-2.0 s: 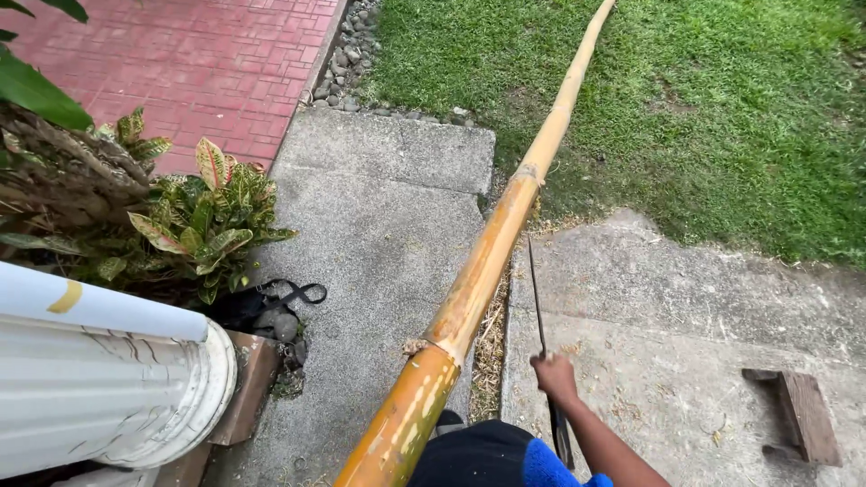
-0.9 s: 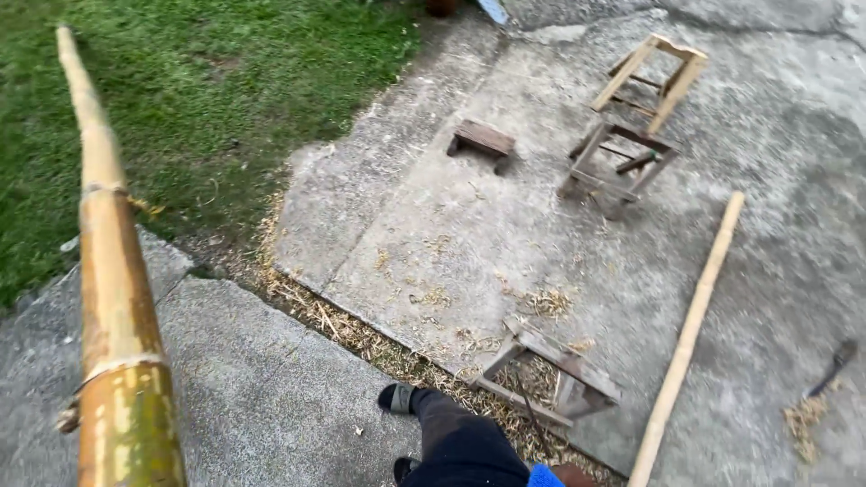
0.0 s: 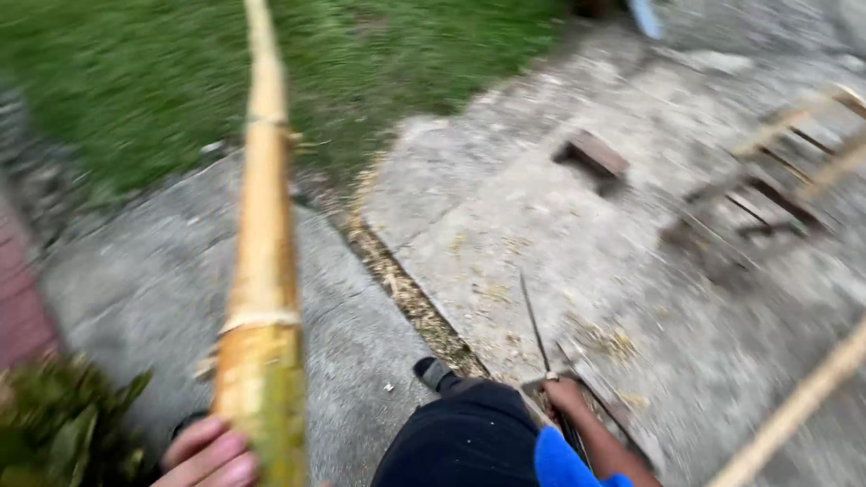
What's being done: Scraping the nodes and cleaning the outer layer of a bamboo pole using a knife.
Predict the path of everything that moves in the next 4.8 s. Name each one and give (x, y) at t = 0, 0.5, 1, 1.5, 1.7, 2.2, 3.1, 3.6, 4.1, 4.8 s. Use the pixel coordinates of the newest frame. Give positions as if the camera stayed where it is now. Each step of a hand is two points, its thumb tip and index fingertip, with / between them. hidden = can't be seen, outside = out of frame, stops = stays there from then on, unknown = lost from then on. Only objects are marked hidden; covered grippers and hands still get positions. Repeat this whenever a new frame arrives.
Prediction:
long yellow bamboo pole: hidden (237, 245) (230, 255) (214, 252) (219, 251) (222, 250) (214, 267) (216, 257) (229, 237) (231, 232)
long dark-bladed knife: (541, 352) (347, 258) (343, 258) (338, 298) (343, 308) (333, 254) (511, 387) (339, 325) (310, 306) (334, 283)
right hand: (538, 386)/(540, 394) (377, 300)/(404, 308) (384, 296)/(393, 304) (374, 316)/(381, 324) (380, 314)/(393, 321) (375, 310)/(387, 320) (511, 401)/(526, 407) (381, 348)/(396, 355) (351, 318)/(363, 318) (387, 296)/(399, 302)

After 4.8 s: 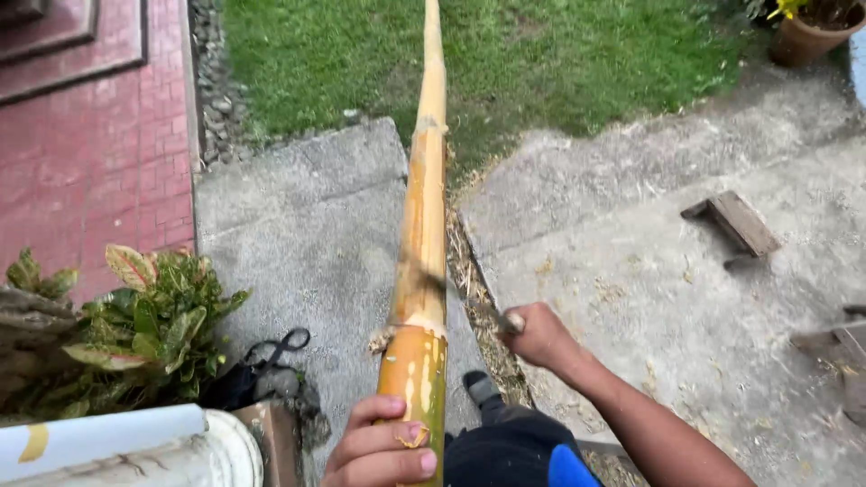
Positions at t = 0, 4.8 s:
long dark-bladed knife: (460, 295) (462, 209)
right hand: (505, 327)/(514, 338) (467, 247)/(469, 255)

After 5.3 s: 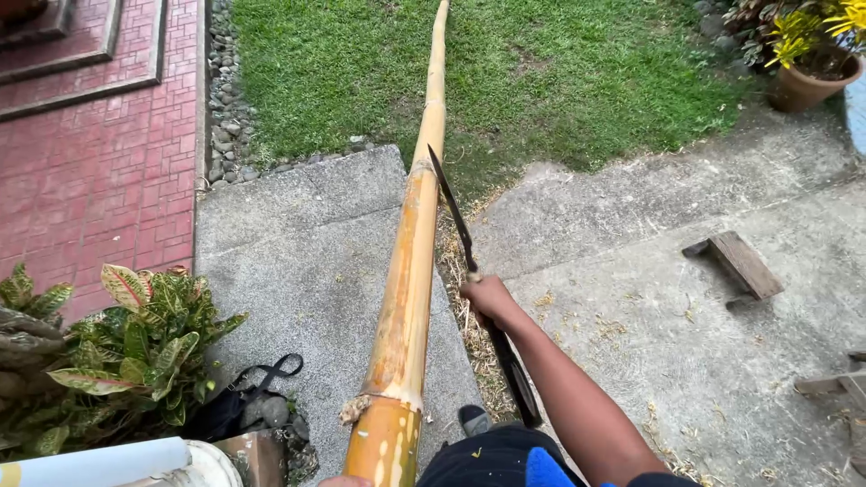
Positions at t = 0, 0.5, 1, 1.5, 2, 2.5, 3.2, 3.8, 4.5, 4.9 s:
long yellow bamboo pole: hidden (410, 260) (420, 247) (444, 253) (427, 253) (407, 271) (409, 280) (414, 288) (419, 276) (420, 264)
long dark-bladed knife: (467, 250) (594, 371) (575, 338) (556, 351) (575, 340) (524, 323) (462, 306) (461, 322) (456, 353) (454, 316)
right hand: (465, 292)/(469, 298) (589, 406)/(596, 420) (568, 374)/(577, 383) (559, 395)/(563, 395) (565, 391)/(573, 403) (526, 374)/(544, 393) (504, 363)/(514, 368) (486, 368)/(498, 373) (485, 370)/(491, 378) (496, 345)/(502, 358)

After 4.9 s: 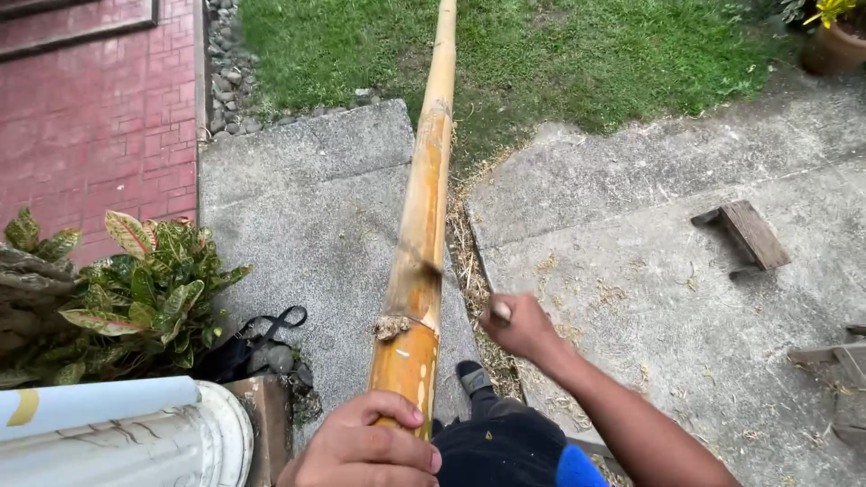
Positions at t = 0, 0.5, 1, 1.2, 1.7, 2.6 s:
long yellow bamboo pole: (424, 216) (430, 222) (429, 221) (432, 219) (435, 223) (444, 219)
long dark-bladed knife: (453, 281) (480, 241) (479, 228) (478, 229) (487, 183) (492, 174)
left hand: (411, 480)/(423, 476) (421, 483)/(434, 475) (421, 482)/(438, 471) outside/(436, 486) (433, 476)/(446, 482) (438, 471)/(451, 465)
right hand: (493, 312)/(498, 325) (507, 285)/(514, 296) (509, 279)/(517, 283) (509, 276)/(518, 284) (511, 235)/(522, 243) (510, 203)/(519, 211)

